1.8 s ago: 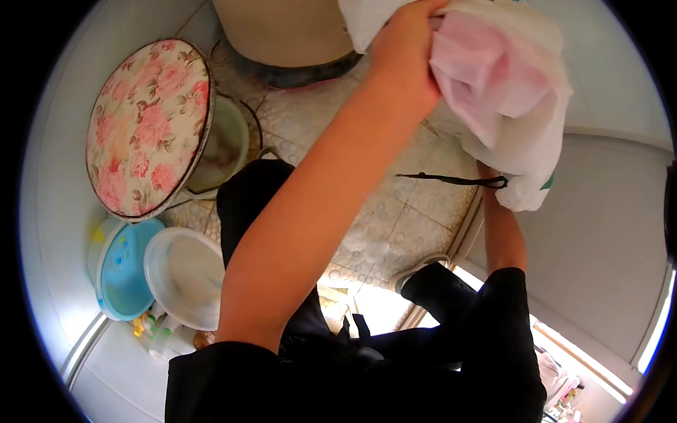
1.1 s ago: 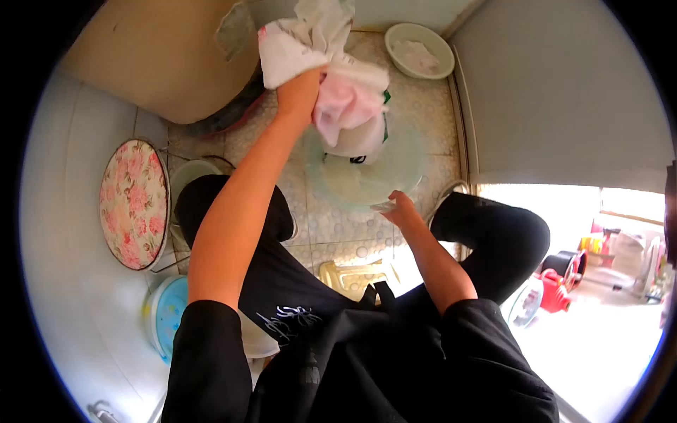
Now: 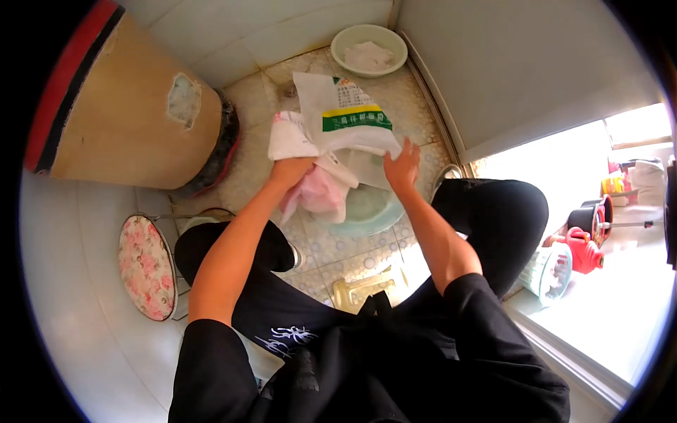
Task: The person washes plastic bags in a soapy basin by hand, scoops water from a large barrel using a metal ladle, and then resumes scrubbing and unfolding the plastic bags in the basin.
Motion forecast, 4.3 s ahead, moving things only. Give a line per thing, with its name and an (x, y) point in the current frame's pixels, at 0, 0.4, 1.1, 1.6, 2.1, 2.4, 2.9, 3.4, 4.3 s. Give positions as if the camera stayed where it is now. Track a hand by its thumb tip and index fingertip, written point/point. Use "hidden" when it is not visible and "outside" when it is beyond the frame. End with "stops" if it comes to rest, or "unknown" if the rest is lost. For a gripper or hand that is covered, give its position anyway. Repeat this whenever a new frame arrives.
bundle of white and pink printed bags: (330, 143) (325, 148) (347, 156) (337, 147) (348, 170) (349, 186) (352, 184) (355, 193) (451, 155)
left hand: (311, 146)/(308, 145) (310, 127)/(300, 117) (353, 185)/(348, 163) (353, 178)/(346, 163) (318, 185)/(314, 169) (336, 200)/(337, 178) (341, 200)/(336, 180) (336, 194)/(333, 176) (105, 305)/(113, 306)
right hand: (389, 160)/(409, 145) (352, 177)/(351, 165) (361, 124)/(369, 118) (345, 114)/(349, 107) (359, 198)/(356, 187) (358, 206)/(352, 200) (364, 183)/(357, 161) (366, 183)/(362, 169) (593, 365)/(580, 377)

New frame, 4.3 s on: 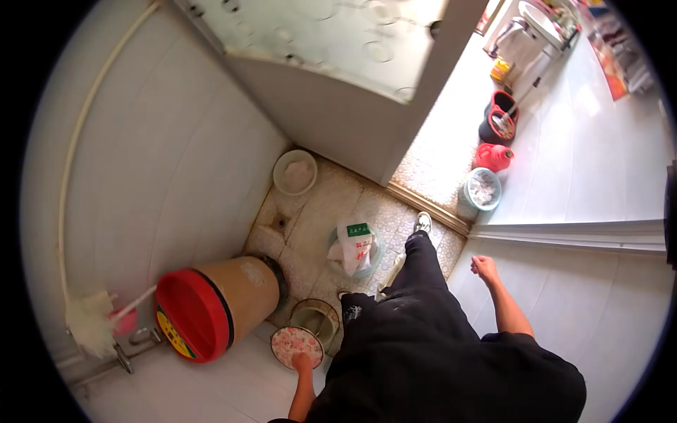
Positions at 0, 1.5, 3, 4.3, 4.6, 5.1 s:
metal ladle with yellow handle: hidden (352, 47) (411, 26) (401, 251) (392, 266) (378, 272)
left hand: (304, 347)/(305, 348) (392, 54)/(393, 57) (461, 42)/(466, 46) (419, 224)/(424, 224) (404, 238)/(408, 238) (412, 247)/(414, 253)
right hand: (471, 253)/(471, 260) (531, 134)/(528, 138) (482, 32)/(482, 36) (427, 161)/(426, 168) (416, 165)/(416, 173) (424, 158)/(423, 169)

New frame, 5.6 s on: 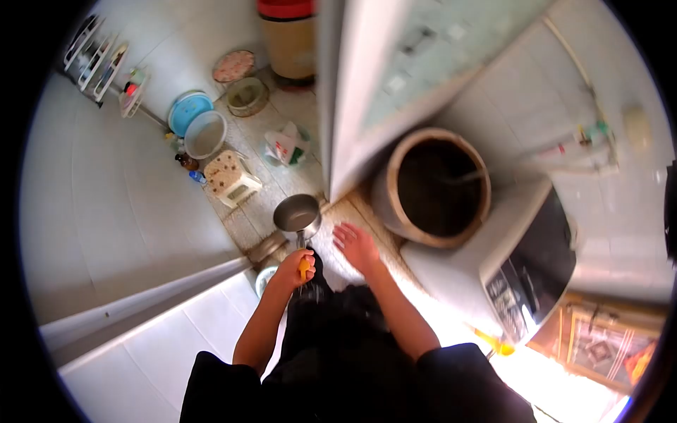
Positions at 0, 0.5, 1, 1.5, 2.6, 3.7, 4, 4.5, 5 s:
metal ladle with yellow handle: (298, 220) (443, 203) (446, 186) (465, 198) (260, 185) (246, 120) (252, 133) (389, 259) (455, 197)
left hand: (309, 246)/(304, 252) (412, 244)/(407, 238) (420, 211)/(415, 201) (436, 227)/(432, 225) (260, 240)/(258, 244) (244, 155)/(238, 147) (256, 168)/(253, 166) (367, 300)/(364, 303) (428, 229)/(423, 229)
right hand: (359, 224)/(343, 220) (471, 252)/(463, 243) (488, 234)/(476, 227) (511, 242)/(496, 231) (311, 206)/(301, 205) unknown

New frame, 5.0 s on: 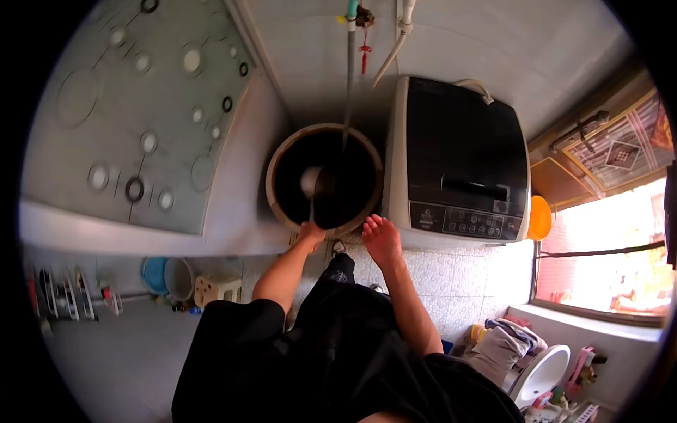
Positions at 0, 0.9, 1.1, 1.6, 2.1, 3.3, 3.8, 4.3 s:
metal ladle with yellow handle: (316, 186) (322, 192) (303, 228) (228, 305) (203, 275) (226, 303) (298, 225) (310, 171)
left hand: (318, 229)/(314, 232) (325, 255)/(317, 258) (322, 293)/(315, 298) (264, 349)/(263, 350) (217, 296)/(221, 298) (245, 324)/(246, 326) (313, 287)/(309, 283) (320, 215)/(306, 206)
right hand: (384, 217)/(373, 213) (371, 207)/(362, 208) (352, 240)/(342, 242) (250, 329)/(250, 331) (219, 289)/(220, 293) (240, 319)/(245, 319) (306, 266)/(305, 259) (309, 201)/(308, 202)

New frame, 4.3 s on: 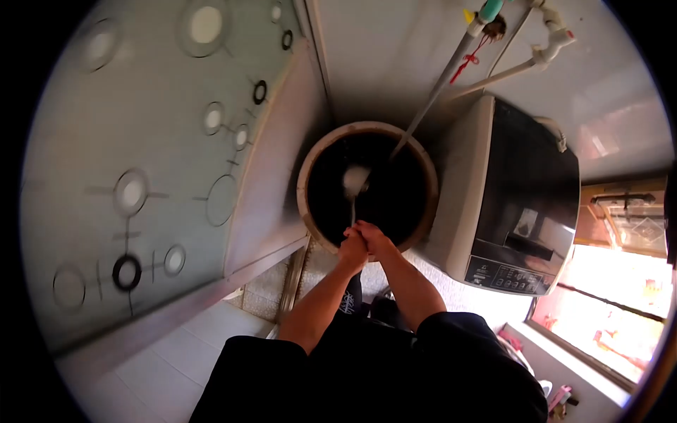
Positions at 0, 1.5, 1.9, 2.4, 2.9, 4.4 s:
metal ladle with yellow handle: (357, 185) (255, 333) (211, 280) (199, 262) (203, 268) (298, 285)
left hand: (365, 243)/(349, 229) (290, 370)/(287, 365) (238, 310)/(238, 309) (219, 273)/(217, 275) (219, 289)/(218, 286) (203, 305)/(206, 303)
right hand: (351, 221)/(348, 220) (275, 359)/(278, 355) (235, 306)/(237, 306) (214, 270)/(215, 271) (218, 285)/(219, 289) (288, 294)/(293, 291)

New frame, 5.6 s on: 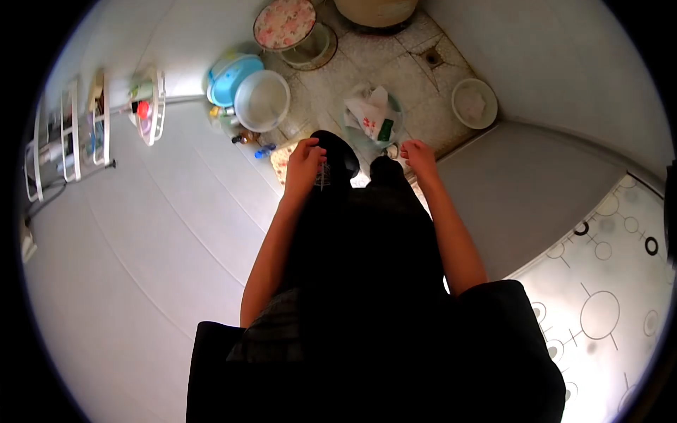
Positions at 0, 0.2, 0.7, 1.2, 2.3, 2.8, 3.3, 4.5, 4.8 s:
left hand: (318, 144)/(319, 138) (327, 116)/(330, 111) (349, 112)/(354, 103) (371, 110)/(379, 99) (361, 113)/(366, 105) (372, 110)/(378, 102) (374, 103)/(380, 97) (369, 105)/(371, 99) (377, 98)/(382, 93)
right hand: (407, 140)/(402, 144) (399, 125)/(394, 128) (363, 120)/(373, 119) (375, 112)/(386, 108) (366, 125)/(374, 122) (379, 109)/(390, 108) (387, 108)/(393, 107) (375, 111)/(385, 105) (383, 107)/(389, 106)

